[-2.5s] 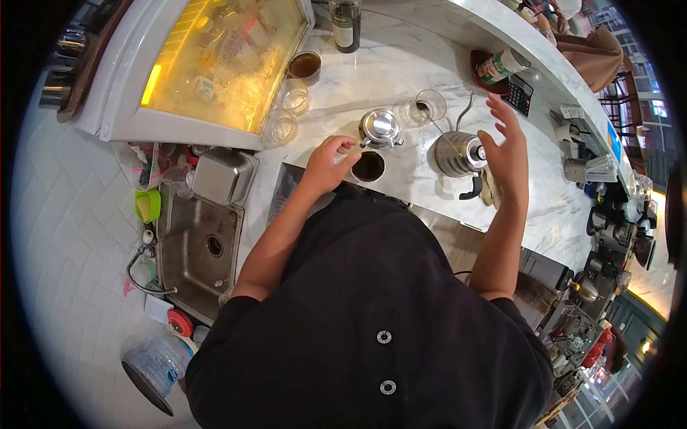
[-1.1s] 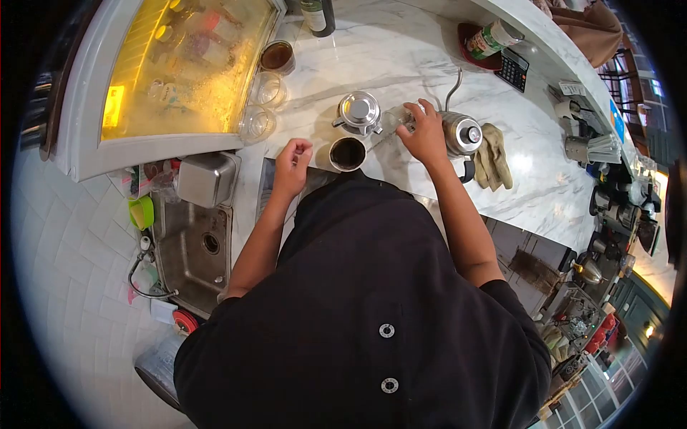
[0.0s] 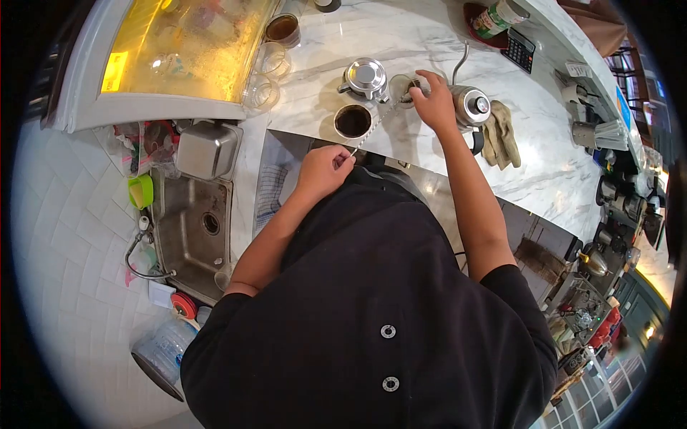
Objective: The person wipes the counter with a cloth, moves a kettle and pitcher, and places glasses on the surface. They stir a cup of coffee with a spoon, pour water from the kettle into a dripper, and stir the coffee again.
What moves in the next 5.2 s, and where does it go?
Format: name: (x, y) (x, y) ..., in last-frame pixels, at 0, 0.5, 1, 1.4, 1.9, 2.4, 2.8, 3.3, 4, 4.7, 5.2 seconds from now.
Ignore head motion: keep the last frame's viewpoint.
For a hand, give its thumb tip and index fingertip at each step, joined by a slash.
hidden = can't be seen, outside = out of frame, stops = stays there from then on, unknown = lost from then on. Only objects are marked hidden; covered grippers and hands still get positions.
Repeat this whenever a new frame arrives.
long metal bar spoon: (362, 142) (402, 85) (433, 14) (421, 15) (410, 15) (411, 27) stops
small glass pitcher with coffee residue: (405, 89) (413, 70) (417, 51) (424, 48) stops
olive-beige cleaning cloth: (500, 135) (500, 135) (500, 135) (500, 135) (500, 135) (500, 135) (498, 129) (494, 124) (408, 85) (400, 125) (401, 111)
left hand: (354, 163)/(349, 162) (386, 85)/(374, 86) (428, 1)/outside (424, 14)/(415, 12) (415, 22)/(406, 13) (398, 21)/(385, 13) (316, 53)/(315, 46) (311, 99)/(310, 95) (326, 106)/(322, 94) stops
right hand: (413, 89)/(418, 70) (431, 65)/(423, 59) (434, 47)/(429, 45) (437, 56)/(456, 58) (464, 91)/(463, 81) (522, 125)/(522, 115) (492, 148)/(497, 138) (486, 134)/(504, 122) (409, 105)/(432, 87) (395, 142)/(394, 125) (411, 115)/(413, 97)

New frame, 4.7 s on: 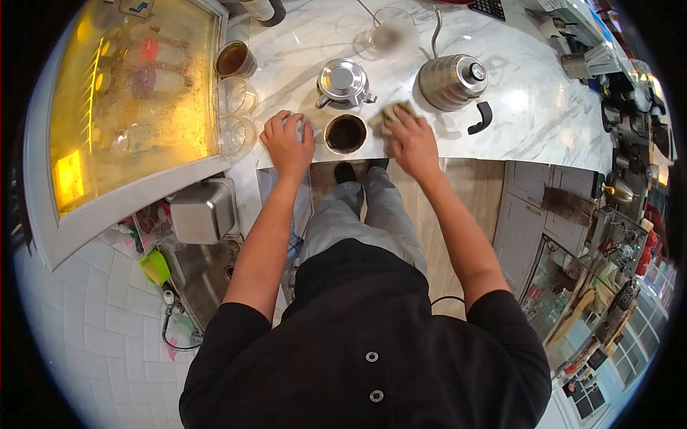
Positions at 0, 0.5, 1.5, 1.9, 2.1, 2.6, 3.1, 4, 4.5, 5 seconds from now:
olive-beige cleaning cloth: (395, 120) (393, 105) (402, 127) (408, 132) (393, 160) (389, 155) (508, 181) (517, 113) (475, 158) (406, 153)
left hand: (308, 125)/(301, 116) (308, 126)/(301, 117) (309, 126)/(302, 117) (310, 126)/(302, 117) (309, 126)/(301, 117) (310, 126)/(303, 118) (315, 151)/(306, 136) (377, 191)/(359, 179) (336, 184)/(317, 171) (317, 183)/(306, 164)
right hand: (397, 140)/(389, 123) (404, 105)/(399, 84) (413, 120)/(412, 105) (421, 122)/(419, 109) (399, 158)/(392, 140) (394, 170)/(391, 149) (507, 163)/(513, 154) (498, 114)/(490, 101) (460, 166)/(464, 147) (414, 148)/(414, 131)

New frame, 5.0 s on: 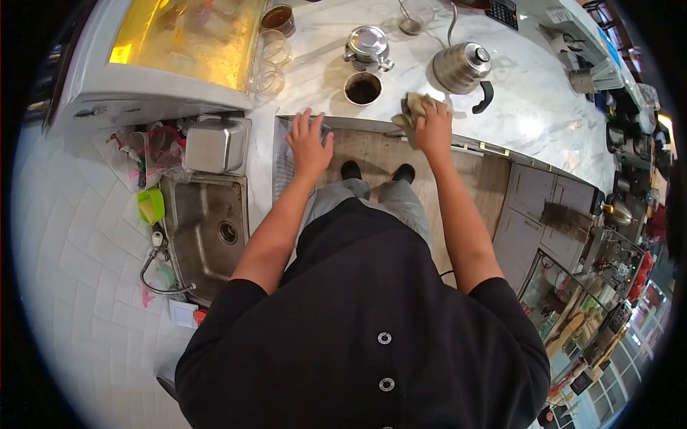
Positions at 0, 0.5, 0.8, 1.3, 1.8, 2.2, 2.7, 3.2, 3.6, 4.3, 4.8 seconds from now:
olive-beige cleaning cloth: (414, 112) (393, 186) (377, 196) (328, 223) (269, 201) (262, 218) (274, 231) (279, 286) (267, 297) (268, 257) (279, 320)
clear drinking glass: (252, 280) (252, 280) (252, 280) (252, 280) (253, 279) (260, 277) (263, 311) (267, 321) (269, 328) (272, 339) (269, 352)
left hand: (329, 136)/(322, 114) (328, 178)/(320, 167) (326, 223)/(317, 216) (283, 288)/(274, 281) (263, 287)/(228, 287) (267, 285)/(235, 283) (269, 319)/(243, 319) (272, 329)/(247, 330) unknown
right hand: (422, 118)/(424, 104) (399, 170)/(394, 159) (378, 183)/(371, 172) (321, 218)/(313, 208) (260, 210)/(249, 196) (268, 234)/(253, 227) (264, 235)/(251, 222) (266, 287)/(254, 283) (269, 309)/(261, 306) (267, 272)/(253, 260) (282, 328)/(269, 327)

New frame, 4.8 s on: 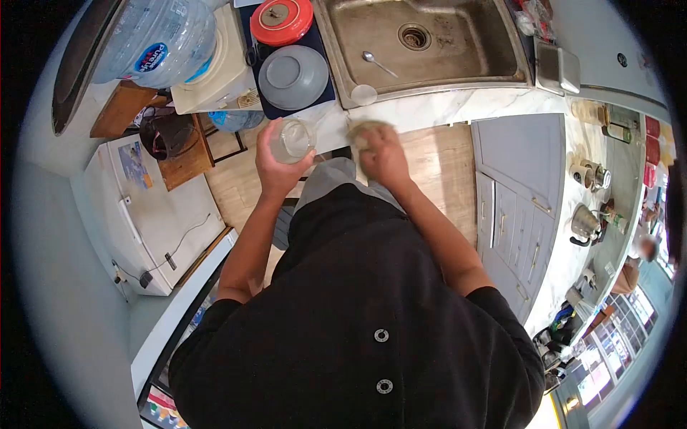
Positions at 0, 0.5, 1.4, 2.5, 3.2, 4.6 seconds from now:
olive-beige cleaning cloth: (368, 137) (328, 141) (442, 105) (446, 94) stops
clear drinking glass: (292, 140) (258, 152) (293, 138) (427, 145) (584, 170) (610, 165)
left hand: (311, 152)/(277, 121) (274, 160)/(237, 138) (311, 156)/(275, 117) (438, 170)/(438, 122) (578, 187)/(598, 159) (605, 172)/(619, 162)
right hand: (377, 148)/(373, 128) (334, 161)/(326, 140) (460, 100)/(467, 100) (462, 131)/(483, 111) (568, 207)/(574, 205) (610, 211)/(611, 213)

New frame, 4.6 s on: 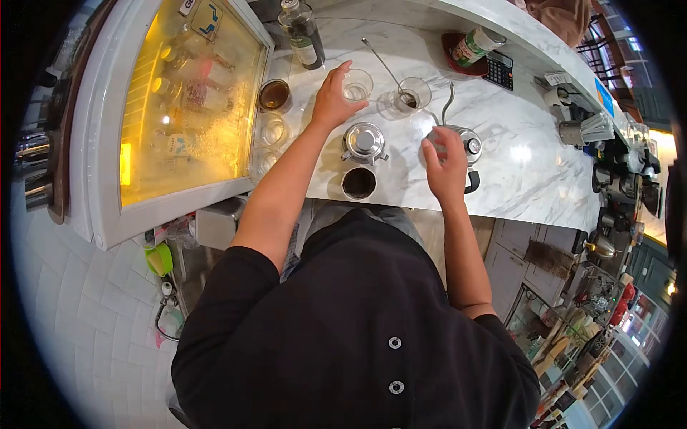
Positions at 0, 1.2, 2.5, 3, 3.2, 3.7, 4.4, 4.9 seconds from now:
small glass pitcher with coffee residue: (412, 95) (425, 82) (448, 75) stops
clear drinking glass: (355, 87) (378, 71) (387, 72) (380, 73) stops
clear drinking glass: (265, 162) hidden (268, 164) (267, 164) (268, 160) (271, 161) (315, 103) (345, 75)
clear drinking glass: (272, 130) (272, 130) (272, 130) (272, 130) (268, 134) (286, 133) (398, 88) (424, 89)
left hand: (366, 103)/(349, 62) (385, 90)/(374, 54) (278, 168)/(264, 156) (276, 182)/(247, 171) (281, 182)/(247, 167) (282, 171)/(244, 159) (324, 121)/(296, 89) (353, 91)/(331, 53)
right hand: (422, 144)/(432, 128) (425, 75)/(436, 61) (375, 88)/(387, 51) (283, 140)/(251, 121) (277, 144)/(243, 129) (297, 144)/(261, 124) (391, 104)/(394, 62) (427, 104)/(426, 64)

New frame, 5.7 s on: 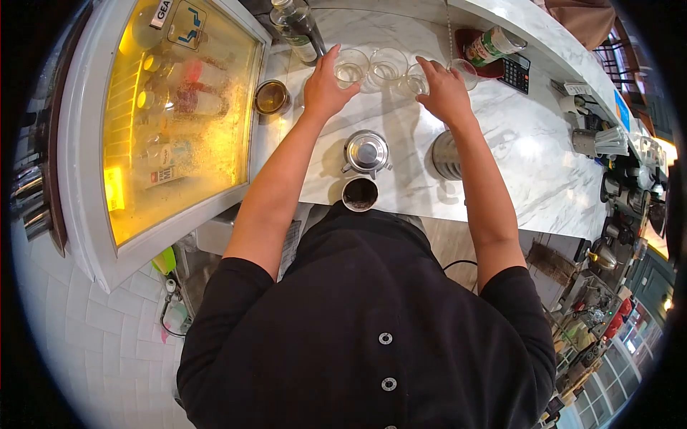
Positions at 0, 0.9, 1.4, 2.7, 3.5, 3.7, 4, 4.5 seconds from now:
round metal coffee dripper lid: (366, 150) (366, 150) (366, 150) (405, 180) (397, 199) stops
left hand: (356, 85)/(336, 47) (339, 112)/(319, 85) (326, 185)/(323, 168) (326, 190)/(321, 174) (331, 189)/(327, 175) (330, 182)/(324, 167) (339, 165)/(330, 149) (346, 158)/(331, 144)
right hand: (421, 94)/(419, 58) (414, 102)/(424, 72) (380, 184)/(391, 179) (409, 199)/(402, 201) (407, 214)/(408, 217) (446, 179)/(447, 177) (464, 73)/(472, 69) (442, 46)/(447, 47)

